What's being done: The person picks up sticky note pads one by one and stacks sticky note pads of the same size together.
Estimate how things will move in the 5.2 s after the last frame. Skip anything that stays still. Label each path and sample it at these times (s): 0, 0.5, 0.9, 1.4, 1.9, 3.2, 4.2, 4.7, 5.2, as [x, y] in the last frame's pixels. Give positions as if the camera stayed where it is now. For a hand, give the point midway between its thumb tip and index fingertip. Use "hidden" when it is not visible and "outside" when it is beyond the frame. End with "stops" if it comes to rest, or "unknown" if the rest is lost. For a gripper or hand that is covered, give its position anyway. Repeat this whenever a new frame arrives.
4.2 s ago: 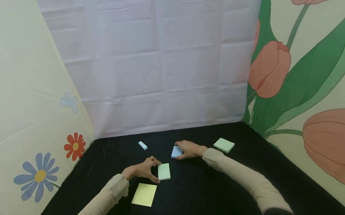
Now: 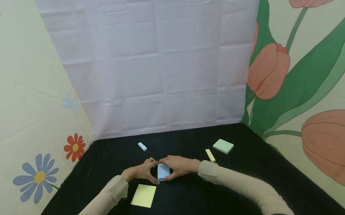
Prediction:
left hand: [167, 173] [167, 173] [167, 173] [167, 173] [167, 173] [167, 172] [166, 170] [166, 163] [162, 157]
right hand: [168, 171] [167, 172] [166, 172] [166, 172] [166, 172] [171, 167] [176, 165] [181, 166] [184, 166]

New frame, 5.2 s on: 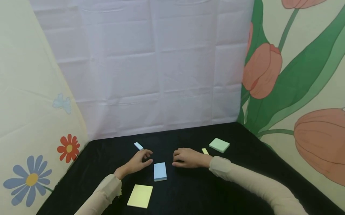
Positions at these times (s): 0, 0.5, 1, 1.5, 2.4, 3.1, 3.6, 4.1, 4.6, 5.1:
left hand: [159, 157] [156, 156] [155, 155] [153, 153] [150, 151] [148, 148] stops
right hand: [181, 166] [184, 165] [185, 165] [189, 164] [196, 165] [199, 164] [201, 163] [203, 161] [207, 160] [210, 158]

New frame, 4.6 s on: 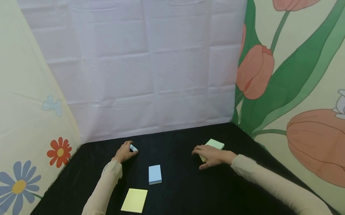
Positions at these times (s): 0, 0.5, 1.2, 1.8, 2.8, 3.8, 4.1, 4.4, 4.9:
right hand: [203, 161] [206, 159] [207, 157] [206, 157] [205, 152] [206, 153] [206, 151] stops

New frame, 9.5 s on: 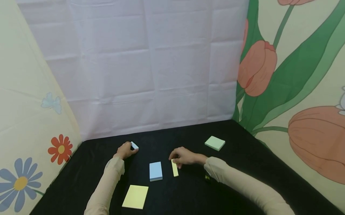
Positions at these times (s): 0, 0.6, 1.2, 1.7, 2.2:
right hand: [178, 161] [176, 162] [176, 163] [177, 167] [179, 170]

